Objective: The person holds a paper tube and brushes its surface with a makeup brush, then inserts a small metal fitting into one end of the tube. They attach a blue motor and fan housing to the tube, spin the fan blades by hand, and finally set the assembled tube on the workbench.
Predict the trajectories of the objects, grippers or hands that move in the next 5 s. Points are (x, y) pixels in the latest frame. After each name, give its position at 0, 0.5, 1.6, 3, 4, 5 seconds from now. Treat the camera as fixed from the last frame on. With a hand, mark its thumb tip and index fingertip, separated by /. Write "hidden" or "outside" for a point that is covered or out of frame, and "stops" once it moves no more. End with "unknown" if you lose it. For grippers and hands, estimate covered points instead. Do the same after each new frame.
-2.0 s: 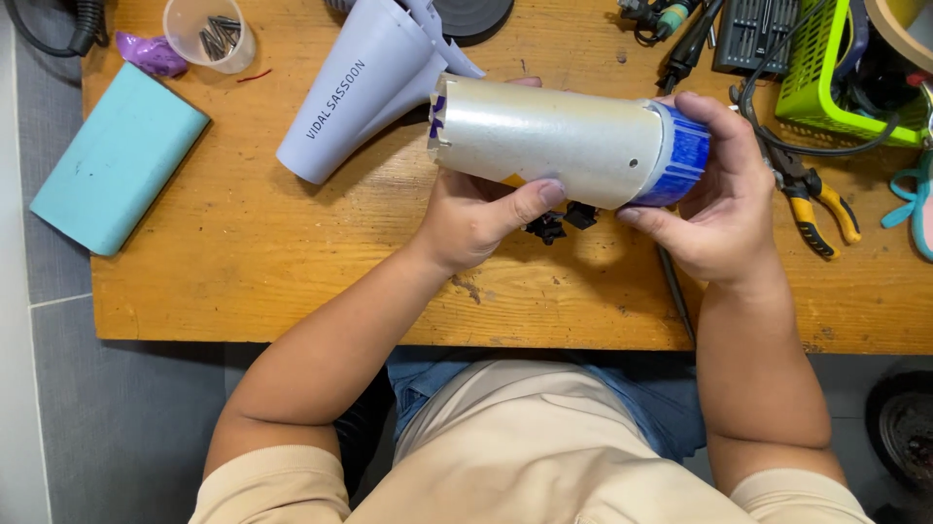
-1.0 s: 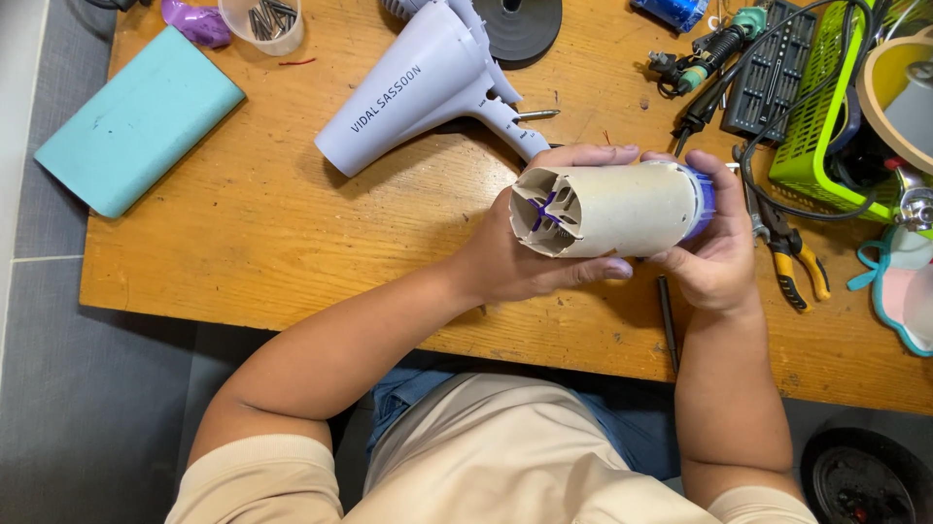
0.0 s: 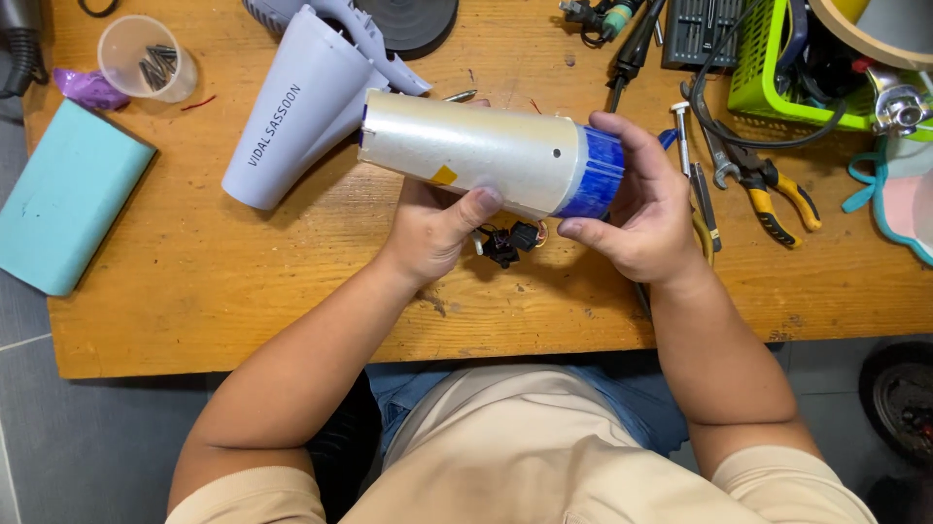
cream paper tube: (469, 151) (463, 150) (447, 144) (494, 139) (517, 153) (525, 175)
blue motor and fan housing: (595, 173) (598, 178) (583, 180) (631, 148) (654, 157) (639, 149)
left hand: (505, 197)/(487, 125) (516, 202)/(495, 129) (430, 168)/(434, 114) (464, 177)/(355, 64) (489, 198)/(407, 124) (520, 240)/(474, 114)
right hand: (570, 231)/(611, 116) (573, 232)/(612, 119) (547, 230)/(610, 156) (601, 205)/(644, 97) (620, 213)/(666, 109) (626, 200)/(624, 103)

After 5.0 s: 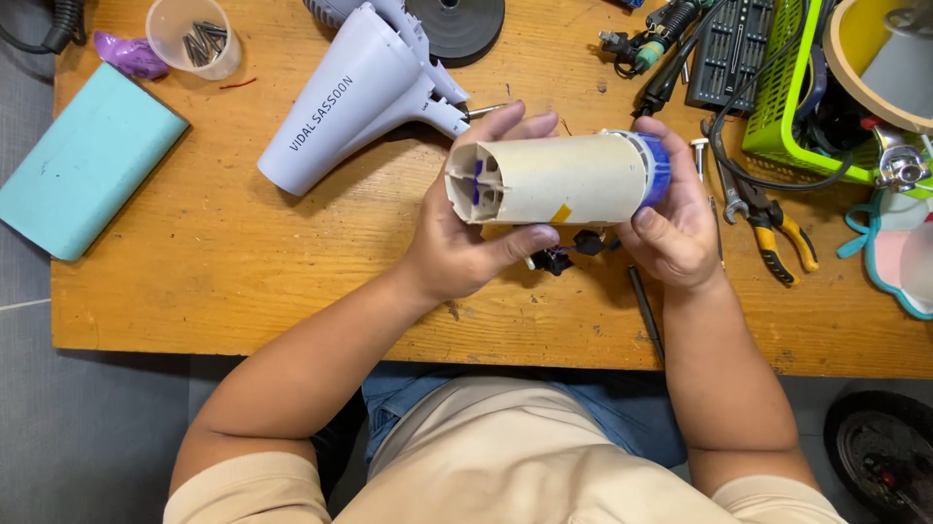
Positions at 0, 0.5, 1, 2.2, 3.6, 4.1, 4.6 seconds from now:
cream paper tube: (551, 180) (568, 223) (567, 224) (550, 193) (543, 189) (549, 158) (551, 150)
left hand: (550, 241)/(518, 115) (569, 290)/(549, 187) (567, 294)/(540, 185) (555, 249)/(493, 118) (545, 232)/(515, 133) (534, 191)/(445, 117) (514, 175)/(470, 171)
right hand: (640, 215)/(642, 125) (646, 231)/(639, 139) (646, 231)/(637, 140) (638, 221)/(638, 129) (634, 219)/(646, 128) (638, 209)/(670, 118) (635, 204)/(682, 118)

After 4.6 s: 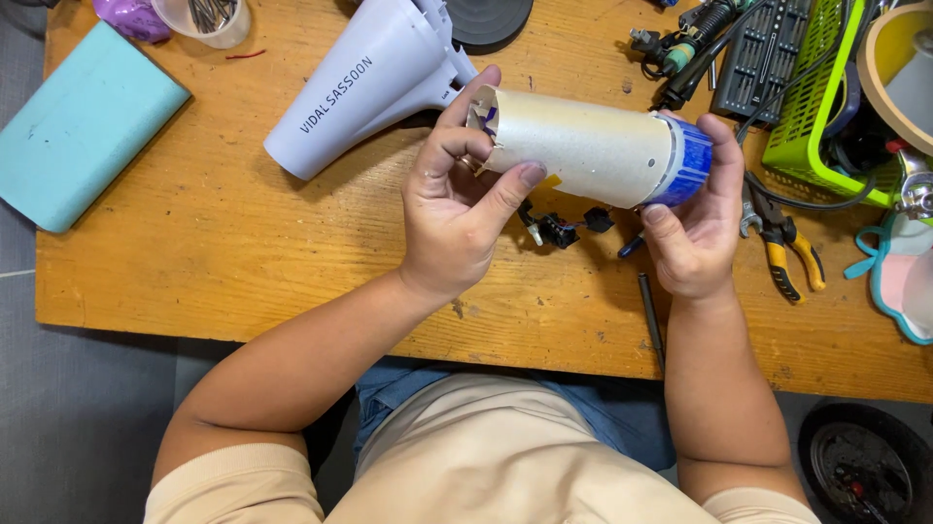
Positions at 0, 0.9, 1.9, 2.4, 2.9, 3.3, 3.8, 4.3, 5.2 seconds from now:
cream paper tube: (571, 147) (588, 144) (612, 158) (612, 157) (614, 185) (614, 183) (617, 191) (632, 202) (608, 193)
blue motor and fan housing: (685, 162) (712, 168) (722, 165) (724, 165) (724, 163) (732, 163) (735, 171) (767, 189) (735, 184)
left hand: (533, 172)/(488, 165) (515, 184)/(462, 112) (498, 152)/(513, 150) (497, 153)/(513, 150) (514, 188)/(527, 165) (511, 179)/(523, 168) (507, 183)/(525, 170) (507, 197)/(523, 160) (542, 251)/(519, 141)
right hand: (651, 209)/(707, 122) (677, 213)/(724, 123) (712, 204)/(720, 116) (717, 205)/(725, 116) (724, 205)/(711, 115) (735, 202)/(728, 110) (734, 217)/(745, 118) (742, 247)/(797, 161) (707, 237)/(758, 165)

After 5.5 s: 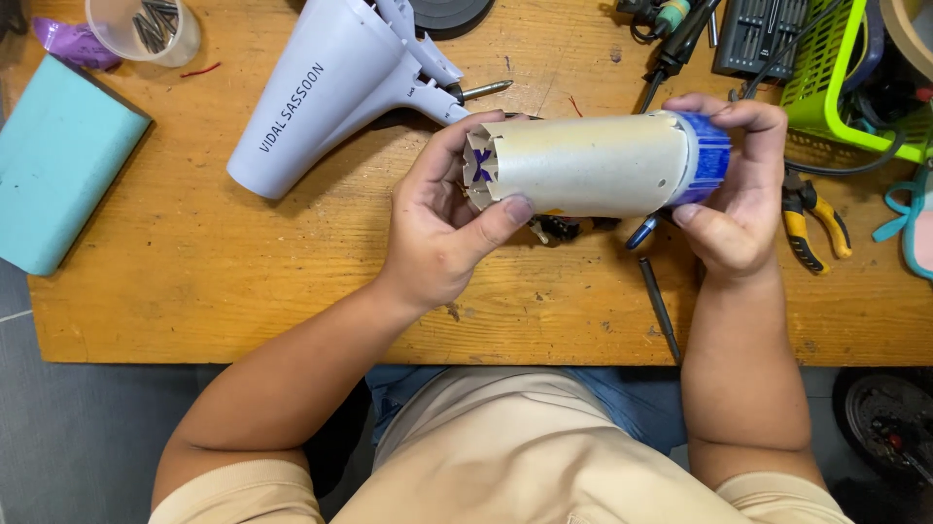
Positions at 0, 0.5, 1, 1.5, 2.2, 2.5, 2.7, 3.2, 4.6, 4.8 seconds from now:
cream paper tube: (579, 167) (504, 163) (546, 254) (566, 277) (582, 262) (590, 256) (586, 254) (599, 271) (620, 288) (627, 295)
blue motor and fan housing: (704, 157) (611, 238) hidden hidden hidden hidden hidden hidden hidden hidden
left hand: (520, 205)/(496, 120) (513, 178)/(464, 55) (607, 325)/(608, 234) (598, 318)/(598, 240) (600, 310)/(588, 205) (589, 306)/(580, 194) (579, 297)/(570, 196) (594, 302)/(598, 214) (608, 315)/(633, 249) (625, 323)/(648, 256)
right hand: (684, 208)/(723, 125) (574, 277)/(625, 182) (514, 280)/(542, 210) (556, 373)/(644, 214) (561, 317)/(597, 205) (588, 313)/(595, 201) (589, 322)/(611, 191) (653, 282)/(649, 263) (692, 286)/(673, 298) (686, 296)/(676, 310)

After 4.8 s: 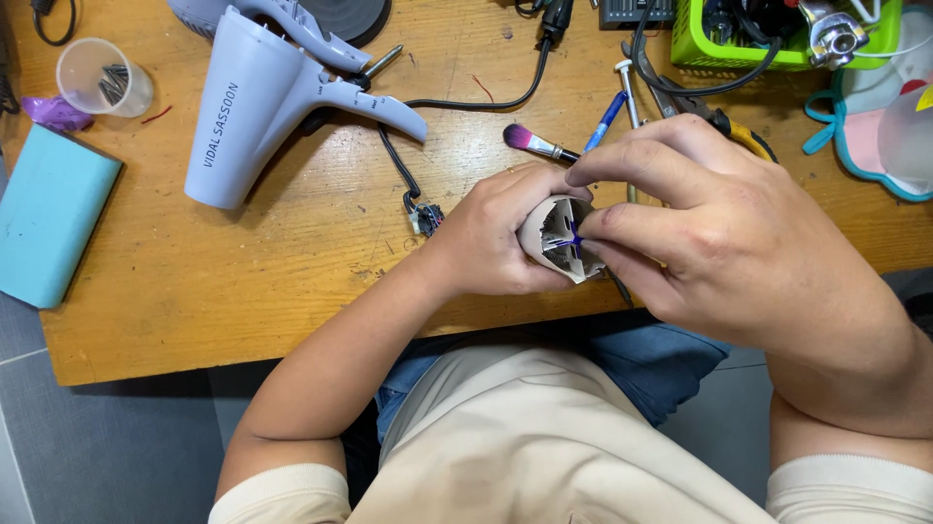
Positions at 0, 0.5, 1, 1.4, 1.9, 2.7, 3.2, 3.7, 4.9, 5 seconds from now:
cream paper tube: (561, 236) (561, 236) (541, 211) (518, 190) (492, 146) (405, 43) (405, 95) (423, 51) (405, 68) (410, 56)
blue motor and fan housing: hidden hidden hidden hidden hidden (601, 70) (580, 206) (652, 105) (592, 82) (602, 70)
left hand: (583, 269)/(583, 198) (592, 263)/(584, 194) (610, 247)/(557, 159) (576, 239)/(513, 121) (542, 170)/(488, 87) outside (332, 68)/(404, 25) (343, 55)/(403, 18) (300, 47)/outside (329, 47)/outside
right hand: (600, 219)/(595, 234) (601, 241)/(609, 230) (637, 234)/(671, 132) (586, 255)/(630, 150) (504, 260)/(547, 142) (592, 124)/(612, 9) (565, 282)/(603, 197) (632, 169)/(691, 29) (590, 142)/(621, 9) (603, 131)/(629, 3)

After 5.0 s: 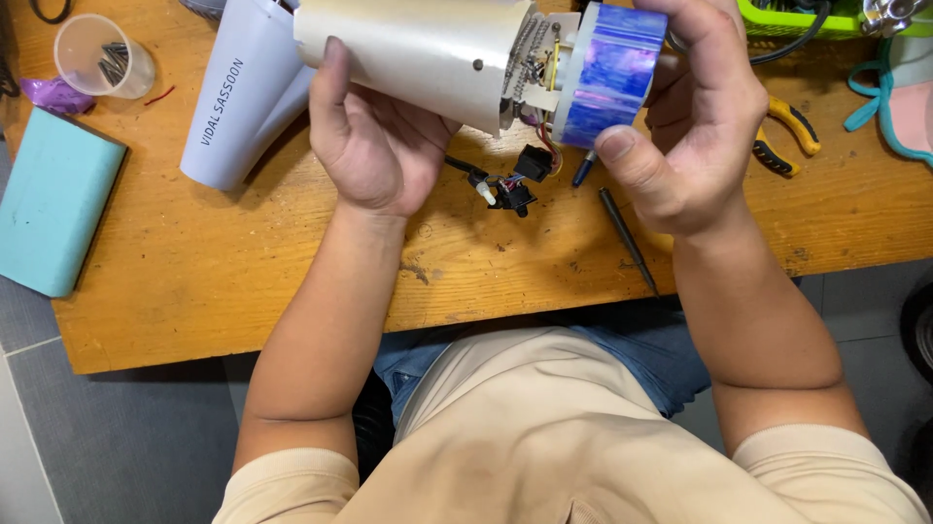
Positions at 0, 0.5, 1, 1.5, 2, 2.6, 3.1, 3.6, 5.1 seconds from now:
cream paper tube: (413, 58) (425, 50) (446, 58) (448, 63) (457, 68) (537, 131) (529, 163) (572, 161) (592, 168)
blue motor and fan housing: (611, 76) (612, 66) (601, 68) (601, 74) (594, 105) hidden hidden hidden hidden
left hand: (331, 50)/outside (355, 50)/(392, 2) (381, 57)/(417, 10) (392, 66)/(401, 5) (457, 84)/(444, 36) (544, 204)/(548, 92) (537, 230)/(515, 124) (491, 213)/(495, 172) (397, 358)/(379, 329)
right hand: (611, 140)/(640, 6) (623, 108)/outside (612, 109)/outside (613, 114)/outside (578, 155)/(604, 33) (516, 212)/(532, 142) (538, 252)/(571, 75) (521, 197)/(557, 111) (351, 479)/(313, 447)

